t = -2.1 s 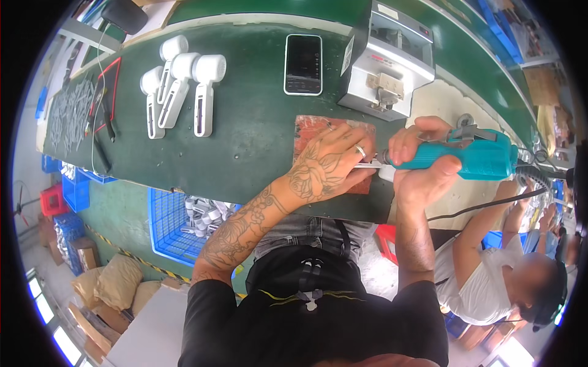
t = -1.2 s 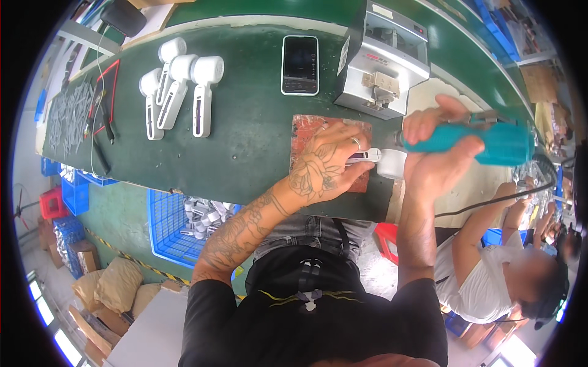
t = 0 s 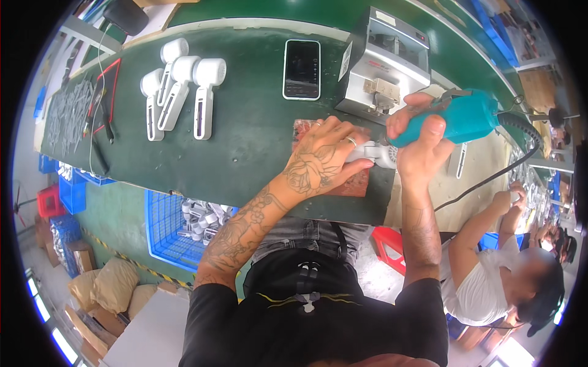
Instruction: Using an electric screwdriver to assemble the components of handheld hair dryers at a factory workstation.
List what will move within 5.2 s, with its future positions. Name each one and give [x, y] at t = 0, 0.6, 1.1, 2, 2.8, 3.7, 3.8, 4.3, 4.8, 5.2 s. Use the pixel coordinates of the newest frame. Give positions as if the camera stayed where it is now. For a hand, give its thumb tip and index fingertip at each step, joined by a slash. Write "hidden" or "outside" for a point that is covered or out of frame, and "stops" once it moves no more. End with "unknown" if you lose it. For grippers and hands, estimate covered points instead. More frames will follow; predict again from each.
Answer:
teal electric screwdriver: [447, 121] [441, 122] [449, 94] [443, 150] [461, 226] [460, 245] [460, 245] [460, 212] [457, 97] [444, 84]
white handheld hair dryer: [372, 153] [370, 154] [372, 154] [369, 153] [316, 133] [215, 94] stops
white handheld hair dryer: [462, 159] [462, 159] [462, 159] [462, 159] [462, 159] [466, 148] [466, 148] [409, 166] [374, 162] [373, 158]
left hand: [368, 164]/[361, 141] [369, 164]/[359, 142] [359, 155]/[367, 137] [360, 157]/[361, 143] [296, 153]/[300, 134] [464, 157]/[452, 141] [464, 157]/[452, 141] [382, 170]/[386, 155] [362, 156]/[367, 143] [362, 156]/[366, 145]
right hand: [435, 115]/[411, 98] [429, 121]/[403, 114] [437, 81]/[417, 70] [435, 155]/[407, 129] [478, 256]/[452, 204] [454, 258]/[437, 216] [454, 258]/[437, 216] [462, 225]/[436, 185] [455, 87]/[426, 68] [433, 74]/[409, 70]

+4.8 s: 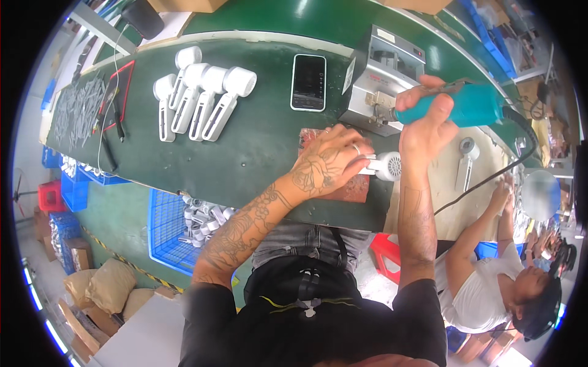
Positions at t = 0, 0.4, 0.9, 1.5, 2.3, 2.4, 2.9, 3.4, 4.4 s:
teal electric screwdriver: [450, 106] [438, 94] [440, 137] [435, 128] [445, 117] [450, 144] [438, 158] [435, 160] [462, 242]
white handheld hair dryer: [375, 165] [374, 163] [373, 165] [373, 165] [374, 162] [376, 162] [372, 163] [369, 165] [235, 92]
left hand: [364, 163]/[368, 152] [364, 163]/[368, 153] [364, 164]/[367, 153] [363, 162]/[365, 153] [359, 160]/[366, 149] [361, 161]/[367, 149] [360, 164]/[363, 154] [362, 168]/[368, 153] [453, 165]/[447, 145]
right hand: [447, 96]/[422, 80] [428, 85]/[407, 83] [432, 135]/[409, 118] [427, 127]/[404, 122] [433, 108]/[413, 101] [443, 141]/[417, 120] [428, 162]/[406, 142] [423, 174]/[404, 151] [453, 253]/[437, 216]

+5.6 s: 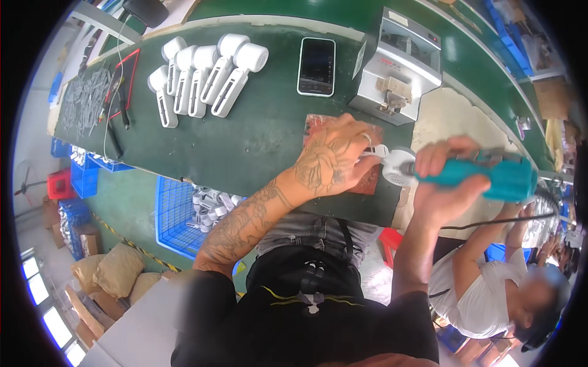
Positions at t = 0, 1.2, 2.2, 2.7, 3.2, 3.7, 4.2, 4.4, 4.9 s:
teal electric screwdriver: [478, 176] [452, 122] [457, 87] [463, 138] [450, 147] [445, 151] [460, 221] [462, 221] [469, 245]
white handheld hair dryer: [381, 160] [382, 155] [381, 152] [383, 151] [379, 152] [375, 157] [258, 84] [256, 72] [246, 79]
left hand: [374, 158]/[374, 145] [372, 150]/[373, 141] [368, 147]/[371, 140] [368, 148]/[369, 140] [368, 149]/[368, 143] [368, 158]/[376, 145] [252, 108]/[263, 86] [263, 91]/[264, 67] [468, 168]/[452, 155]
right hand: [488, 185]/[448, 134] [443, 117]/[416, 102] [447, 70]/[426, 66] [457, 130]/[427, 108] [435, 146]/[414, 128] [437, 156]/[415, 138] [469, 246]/[442, 195] [463, 242]/[439, 196] [462, 257]/[451, 216]

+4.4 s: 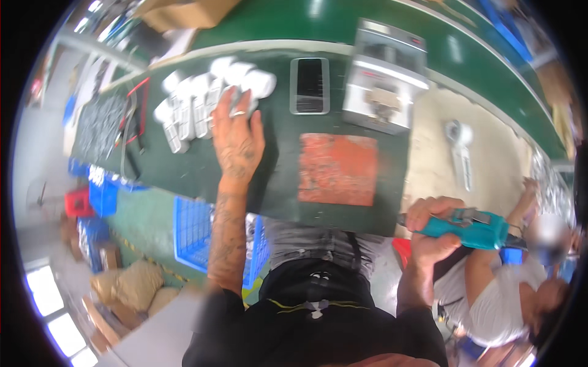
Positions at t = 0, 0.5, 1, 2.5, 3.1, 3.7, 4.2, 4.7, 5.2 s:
teal electric screwdriver: [458, 227] [470, 251] [469, 223] [437, 97] [431, 122] [451, 96] [432, 83] [439, 142] [433, 148]
white handheld hair dryer: [461, 152] [459, 150] [426, 164] [372, 161] [371, 165] [372, 161] [371, 161] stops
left hand: [256, 114]/[253, 92] [472, 167]/[455, 156] [421, 172]/[421, 156] [365, 162]/[367, 151] [365, 162]/[364, 152] [363, 161]/[365, 149] [362, 162]/[365, 150] stops
right hand: [458, 249]/[434, 202] [461, 264]/[451, 222] [454, 235]/[445, 199] [420, 88]/[400, 87] [413, 121]/[397, 118] [433, 82]/[411, 77] [411, 72]/[396, 74] [425, 143]/[405, 123] [417, 151]/[402, 141]

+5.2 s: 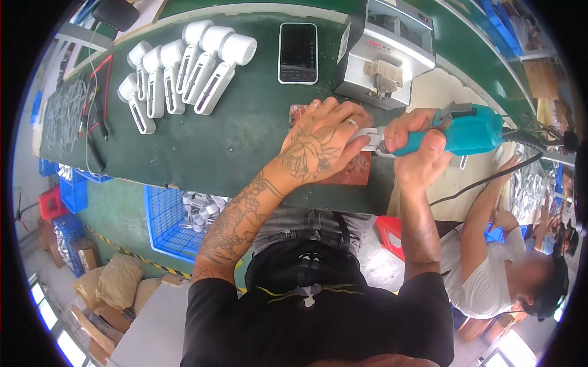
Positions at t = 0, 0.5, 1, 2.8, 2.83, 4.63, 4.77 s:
teal electric screwdriver: [448, 134] [506, 165] [469, 134] [481, 191] [484, 191] [461, 140] [462, 141]
white handheld hair dryer: [369, 139] [345, 145] [233, 78] [213, 67] stops
white handheld hair dryer: [463, 160] [463, 160] [463, 160] [402, 153] [399, 152] [377, 157] [377, 157]
left hand: [363, 141]/[360, 130] [331, 156]/[341, 141] [233, 91]/[224, 79] [376, 155]/[380, 139] [371, 156]/[375, 139] [370, 161]/[363, 147] [371, 161]/[364, 146]
right hand: [437, 136]/[411, 122] [529, 187]/[506, 130] [471, 131]/[454, 105] [491, 206]/[464, 155] [496, 207]/[465, 150] [462, 149]/[418, 98] [464, 150]/[420, 99]

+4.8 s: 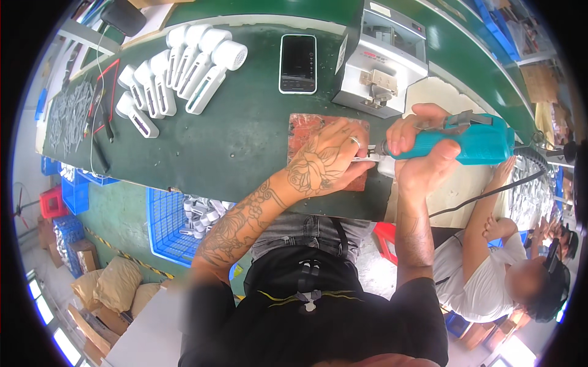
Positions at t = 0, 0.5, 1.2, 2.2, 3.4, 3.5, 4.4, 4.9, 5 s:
teal electric screwdriver: [453, 142] [473, 145] [443, 73] [438, 110] [450, 132] [449, 134] [443, 132] [495, 138] [482, 127]
white handheld hair dryer: [371, 161] [376, 156] [373, 144] [369, 147] [369, 145] [368, 145] [367, 146] [335, 150] [277, 111]
left hand: [367, 167]/[360, 152] [369, 165]/[363, 151] [366, 149]/[364, 135] [367, 149]/[361, 137] [362, 144]/[361, 135] [361, 144]/[360, 135] [358, 145]/[361, 133] [322, 165]/[323, 142] [276, 130]/[269, 107]
right hand: [454, 150]/[412, 104] [492, 152]/[437, 92] [429, 63]/[407, 57] [426, 109]/[402, 106] [445, 135]/[413, 105] [442, 138]/[411, 107] [427, 137]/[402, 123] [517, 148]/[487, 105] [499, 125]/[474, 100]

